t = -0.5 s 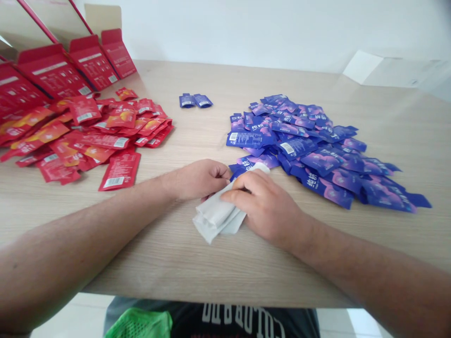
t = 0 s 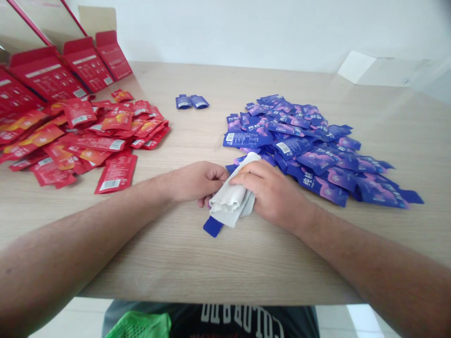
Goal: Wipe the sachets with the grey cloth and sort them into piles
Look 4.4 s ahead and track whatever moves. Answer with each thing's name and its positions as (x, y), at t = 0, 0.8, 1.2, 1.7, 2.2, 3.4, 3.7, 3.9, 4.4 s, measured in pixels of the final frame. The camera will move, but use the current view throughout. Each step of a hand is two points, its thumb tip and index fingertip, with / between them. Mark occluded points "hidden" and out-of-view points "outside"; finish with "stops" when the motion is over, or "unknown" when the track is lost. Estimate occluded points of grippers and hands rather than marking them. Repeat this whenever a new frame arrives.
folded grey cloth: (235, 194) (218, 211) (242, 206) (234, 199) (213, 246) (258, 169) (263, 162) (262, 165) (260, 168)
blue-purple sachet: (225, 202) (226, 195) (225, 197) (224, 202) (227, 196) (217, 196) (230, 192) (236, 210) (225, 210)
left hand: (231, 190)/(225, 195) (229, 188)/(225, 193) (231, 188)/(225, 191) (230, 195)/(226, 197) (232, 186)/(225, 191) (225, 182)/(221, 186) (221, 195)/(219, 201) (237, 221)/(231, 218) (229, 218)/(226, 198)
right hand: (242, 192)/(232, 186) (228, 206)/(219, 202) (244, 206)/(238, 202) (243, 193)/(234, 187) (218, 242)/(212, 238) (269, 166)/(260, 158) (273, 163)/(265, 156) (273, 163)/(265, 157) (272, 166)/(263, 159)

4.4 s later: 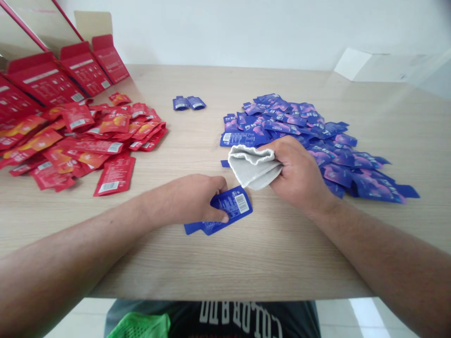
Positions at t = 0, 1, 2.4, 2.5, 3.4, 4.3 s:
folded grey cloth: (254, 166) (230, 211) (229, 205) (233, 201) (232, 205) (215, 239)
blue-purple sachet: (222, 209) (221, 199) (218, 200) (221, 203) (222, 203) (225, 196)
left hand: (226, 217)/(223, 198) (226, 195)/(223, 199) (224, 194)/(223, 199) (223, 194)/(223, 198) (223, 195)/(224, 199) (228, 192)/(224, 197)
right hand: (266, 164)/(257, 158) (232, 213)/(226, 210) (232, 205)/(225, 202) (234, 202)/(227, 198) (236, 201)/(228, 198) (222, 231)/(216, 229)

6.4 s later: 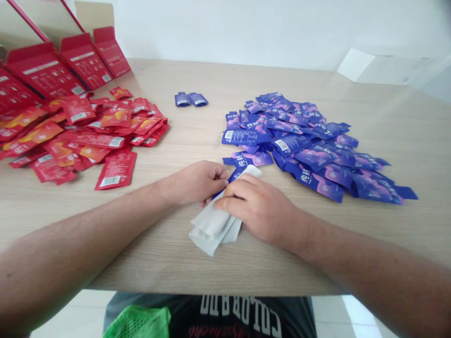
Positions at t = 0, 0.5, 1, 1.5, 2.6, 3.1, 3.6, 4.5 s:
folded grey cloth: (219, 217) (216, 220) (225, 207) (233, 200) (234, 199) (233, 201) (235, 206) (236, 204)
blue-purple sachet: (225, 189) (225, 188) (228, 188) (220, 207) (215, 174) (185, 90) (188, 98) (188, 98)
left hand: (227, 188)/(226, 193) (226, 188)/(226, 193) (225, 188)/(225, 192) (228, 192)/(223, 197) (215, 161)/(209, 168) (186, 87)/(181, 90) (215, 130)/(213, 130) (241, 129)/(234, 134)
right hand: (221, 216)/(216, 211) (226, 211)/(220, 208) (228, 203)/(221, 199) (241, 191)/(231, 186) (250, 189)/(240, 186) (251, 190)/(240, 189) (250, 195)/(243, 194) (251, 195)/(245, 192)

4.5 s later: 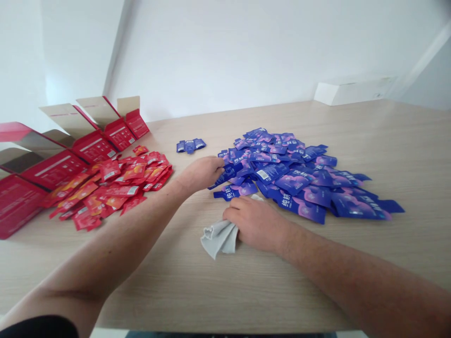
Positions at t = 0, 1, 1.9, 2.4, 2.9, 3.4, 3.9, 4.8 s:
folded grey cloth: (222, 235) (219, 227) (209, 253) (218, 231) (211, 249) (218, 232) (210, 251) (213, 242)
blue-purple sachet: (225, 175) (210, 235) (208, 232) (210, 229) (209, 231) (210, 228) (209, 232) (210, 229)
left hand: (223, 169)/(220, 173) (217, 215)/(213, 224) stops
right hand: (234, 225)/(230, 223) (225, 222)/(218, 220) (216, 242)/(212, 239) (221, 230)/(216, 228) (217, 239)/(214, 237) (222, 230)/(218, 228) (217, 241)/(215, 238) (220, 234)/(216, 232)

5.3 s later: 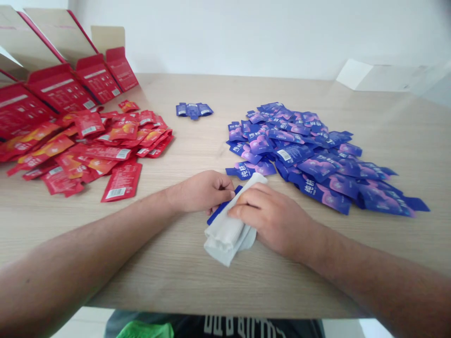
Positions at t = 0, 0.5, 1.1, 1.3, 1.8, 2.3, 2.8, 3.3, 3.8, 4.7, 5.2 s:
folded grey cloth: (232, 225) (224, 223) (226, 222) (219, 244) (230, 216) (239, 216) (229, 216) (220, 243) (247, 196) (266, 172) (265, 173)
blue-purple sachet: (224, 207) (228, 202) (229, 201) (222, 209) (223, 209) (224, 210) (231, 199) (222, 206) (229, 219) (220, 225) (231, 215)
left hand: (236, 197)/(232, 203) (236, 196)/(231, 205) (236, 195)/(231, 203) (237, 196)/(231, 204) (234, 194)/(230, 203) (236, 196)/(229, 203) (233, 195)/(230, 202) (235, 194)/(231, 202) (236, 203)/(231, 206) (222, 210)/(217, 216) (231, 218)/(224, 219)
right hand: (239, 219)/(233, 216) (232, 220)/(224, 217) (230, 221)/(221, 217) (227, 236)/(219, 231) (236, 214)/(227, 209) (246, 208)/(239, 204) (234, 214)/(227, 209) (227, 240)/(219, 237) (253, 191)/(243, 185) (274, 173)/(266, 166) (274, 173)/(265, 167)

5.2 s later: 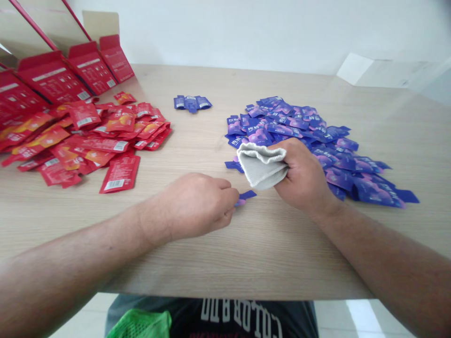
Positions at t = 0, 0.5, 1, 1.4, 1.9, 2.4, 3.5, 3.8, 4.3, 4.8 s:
folded grey cloth: (262, 164) (261, 166) (240, 199) (235, 206) (223, 216) (218, 238) (222, 231) (221, 234) (238, 230) (235, 226)
blue-purple sachet: (229, 206) (224, 214) (223, 213) (223, 212) (225, 199) (224, 202) (223, 204) stops
left hand: (229, 208)/(222, 210) (228, 217)/(228, 193) (223, 194)/(222, 200) (224, 195)/(223, 200) (227, 195)/(226, 198) (230, 194)/(227, 199) (230, 194)/(228, 199) (229, 195)/(226, 200) (229, 192)/(226, 197) (229, 192)/(227, 196)
right hand: (272, 164)/(263, 158) (269, 167)/(261, 161) (246, 193)/(237, 189) (238, 204)/(230, 200) (231, 211)/(223, 206) (225, 231)/(217, 229) (227, 223)/(219, 221) (228, 228)/(220, 226) (237, 230)/(231, 231) (237, 221)/(232, 221)

